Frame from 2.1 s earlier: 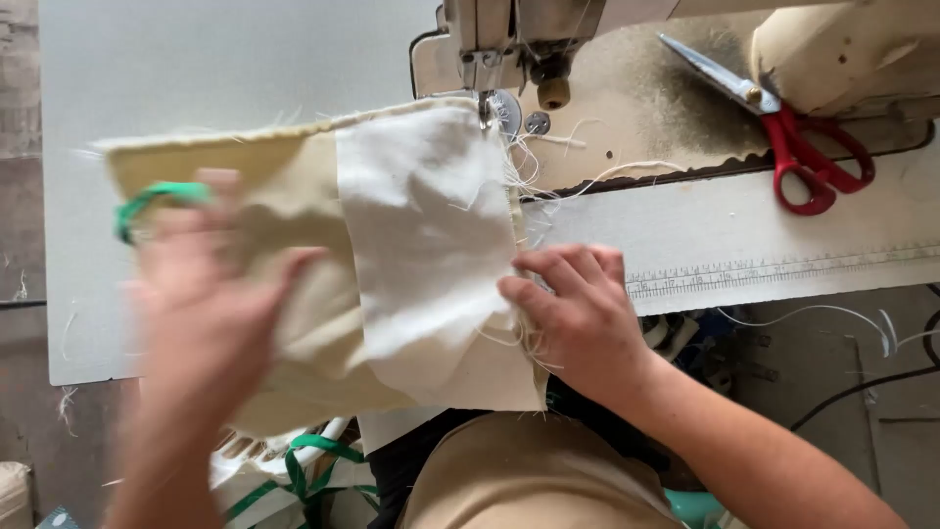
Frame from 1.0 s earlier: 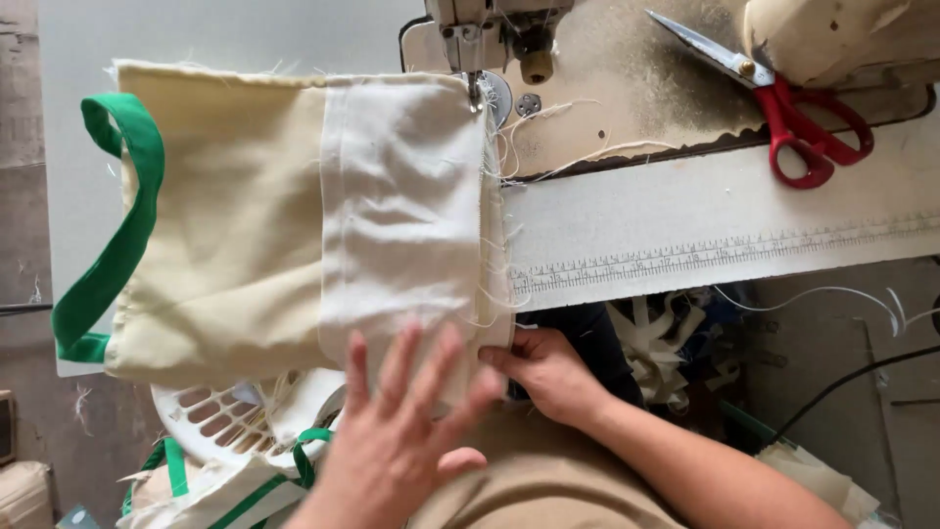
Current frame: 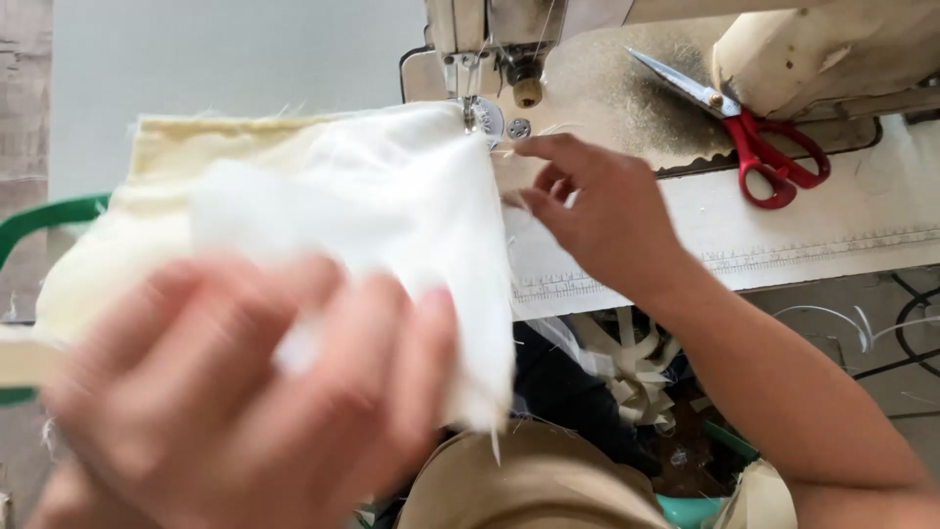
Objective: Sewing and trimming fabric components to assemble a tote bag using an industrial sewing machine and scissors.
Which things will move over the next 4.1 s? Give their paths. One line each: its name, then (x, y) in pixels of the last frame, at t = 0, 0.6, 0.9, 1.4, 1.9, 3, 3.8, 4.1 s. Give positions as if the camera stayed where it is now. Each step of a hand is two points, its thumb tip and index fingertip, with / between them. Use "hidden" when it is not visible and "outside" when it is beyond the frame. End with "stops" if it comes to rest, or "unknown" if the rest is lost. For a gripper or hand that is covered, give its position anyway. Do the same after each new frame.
cream and white tote bag with green handles: (308, 220) (318, 240) (304, 229) (300, 203) (294, 146) (304, 229) (301, 210) (299, 209)
cream fabric strip: (435, 334) (427, 397) (427, 397) (427, 397) (440, 342) (406, 412) stops
left hand: (440, 321)/(432, 301) (520, 358)/(505, 230) (480, 338)/(472, 215) (488, 298)/(464, 205) (408, 177)/(406, 143) (476, 279)/(467, 236) (467, 181)/(490, 183) (453, 204)/(451, 165)
right hand: (511, 200)/(513, 149) (506, 239)/(519, 252) (484, 261)/(482, 256) (482, 226)/(479, 229) (506, 184)/(464, 177) (497, 279)/(478, 274) (499, 275)/(472, 270) (495, 275)/(470, 270)

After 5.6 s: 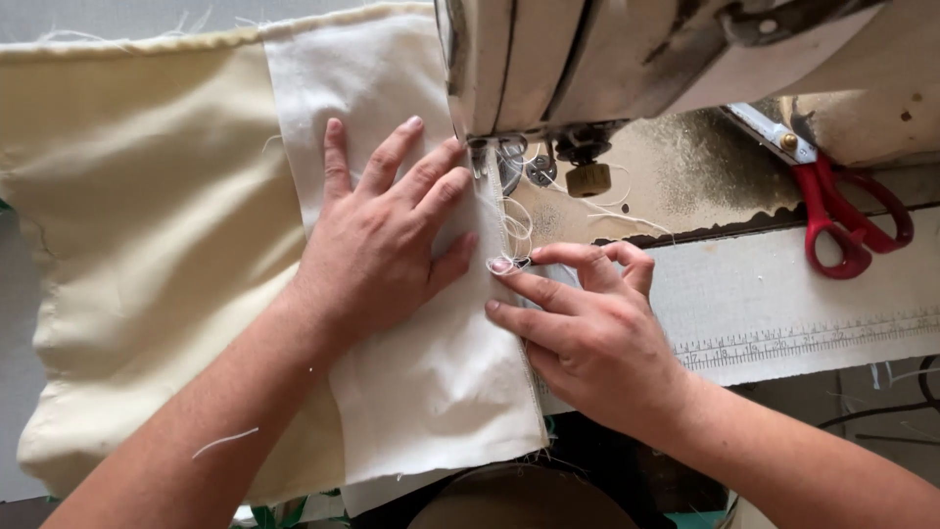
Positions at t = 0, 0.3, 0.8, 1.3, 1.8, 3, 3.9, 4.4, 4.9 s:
cream and white tote bag with green handles: (264, 242) (259, 237) (274, 312) (290, 305) (263, 309) (265, 220) (257, 265) (264, 239) (269, 243)
cream fabric strip: (404, 492) (404, 492) (404, 492) (404, 492) (450, 376) (477, 401) (467, 383) (462, 406) (471, 402)
left hand: (473, 239)/(463, 176) (478, 246)/(456, 157) (483, 372)/(506, 320) (471, 387)/(481, 320) (452, 409)/(479, 323) (471, 356)/(503, 306) (442, 328)/(469, 299) (467, 361)/(509, 317) (468, 361)/(481, 329)
right hand: (511, 323)/(491, 314) (541, 309)/(474, 302) (599, 358)/(595, 320) (625, 377)/(673, 279) (517, 459)/(508, 409) (514, 253)/(505, 193) (524, 392)/(513, 331) (502, 400)/(506, 342) (513, 398)/(515, 357)

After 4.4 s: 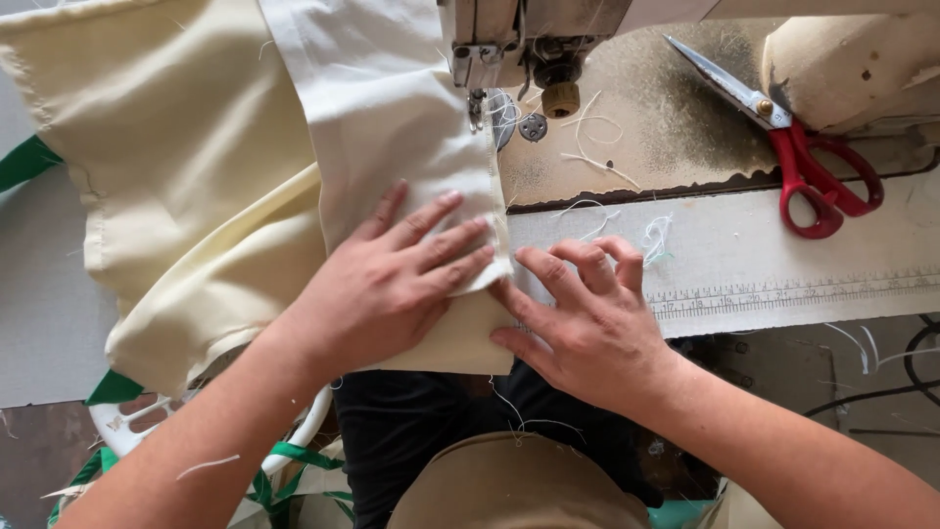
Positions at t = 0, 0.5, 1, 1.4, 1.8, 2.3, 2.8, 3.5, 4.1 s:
cream and white tote bag with green handles: (279, 162) (283, 161) (280, 162) (283, 153) (270, 111) (262, 140) (268, 146) (264, 128) (245, 113)
cream fabric strip: (452, 338) (460, 337) (465, 342) (450, 337) (441, 308) (431, 322) (442, 313) (444, 309) (435, 267)
left hand: (458, 294)/(498, 252) (456, 275)/(470, 254) (462, 299)/(473, 273) (489, 254)/(481, 193) (476, 211)/(472, 143) (462, 226)/(464, 219) (464, 222)/(467, 224) (456, 241)/(479, 208) (436, 80)/(425, 98)
right hand: (488, 329)/(494, 274) (499, 328)/(503, 291) (500, 338)/(502, 291) (500, 332)/(522, 296) (489, 285)/(505, 244) (484, 318)/(486, 253) (489, 302)/(494, 258) (484, 308)/(491, 257) (478, 293)/(485, 226)

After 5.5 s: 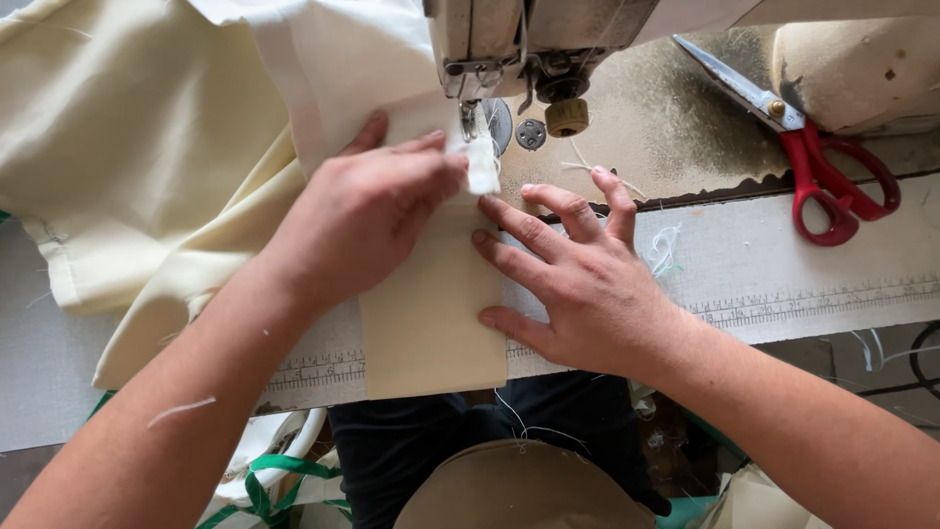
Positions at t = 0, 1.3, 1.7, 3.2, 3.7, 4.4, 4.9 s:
cream and white tote bag with green handles: (235, 125) (226, 123) (223, 122) hidden (227, 103) (367, 36) (294, 38)
cream fabric strip: (435, 309) (432, 305) (437, 310) (439, 314) (434, 311) (422, 269) (503, 231)
left hand: (433, 182)/(452, 186) (442, 162)/(443, 172) (454, 201)/(458, 171) unknown
right hand: (478, 311)/(483, 245) (479, 299)/(481, 220) (481, 297)/(478, 219) (484, 299)/(477, 220) (485, 306)/(481, 238) (489, 336)/(478, 320) (610, 186)/(598, 186)

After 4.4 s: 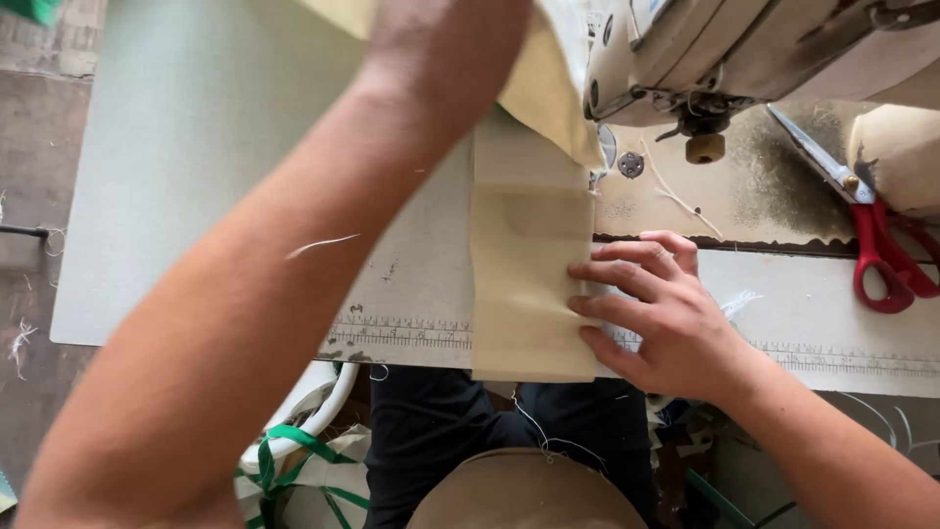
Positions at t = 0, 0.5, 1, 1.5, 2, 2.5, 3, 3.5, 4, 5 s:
cream and white tote bag with green handles: (514, 59) (455, 50) (455, 50) (455, 50) (455, 50) (530, 31) outside (490, 9) (492, 5) (461, 24)
cream fabric strip: (532, 257) (600, 240) (600, 228) (542, 322) (570, 335) (586, 324) (494, 271) (487, 263) (494, 265) (692, 163)
left hand: (498, 51)/(508, 47) (468, 193)/(503, 132) (503, 161)/(500, 163) (430, 196)/(461, 136) (432, 249)/(426, 213) (452, 61)/outside (461, 102)/(491, 63) (452, 110)/(471, 75) (432, 94)/(476, 51) (458, 164)/(450, 138)
right hand: (581, 325)/(573, 310) (703, 218)/(690, 217) (712, 194)/(700, 189) (587, 454)/(587, 396) (657, 457)/(634, 416) (651, 446)/(650, 435) (477, 159)/(504, 136) (516, 123)/(508, 131) (473, 181)/(495, 136) (840, 145)/(820, 125)

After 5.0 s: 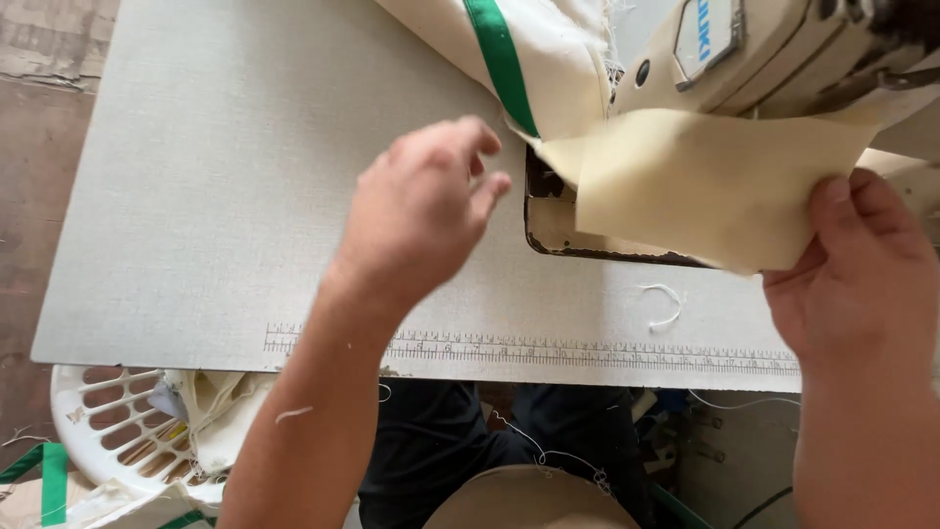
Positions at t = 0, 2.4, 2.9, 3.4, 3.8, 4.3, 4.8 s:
cream and white tote bag with green handles: (521, 59) (506, 18) (335, 138) (286, 227) (284, 215) (270, 188) (320, 199)
cream fabric strip: (705, 191) (550, 324) (533, 394) (509, 364) (495, 354) (481, 329) (543, 293)
red-handled scissors: (826, 237) (826, 237) (826, 237) (808, 245) (654, 401) (706, 337) (818, 283)
left hand: (508, 184)/(498, 160) (607, 218)/(581, 150) (528, 295)/(466, 212) (444, 341)/(443, 321) (438, 324)/(437, 317) (411, 251)/(411, 252) (549, 378)/(534, 360)

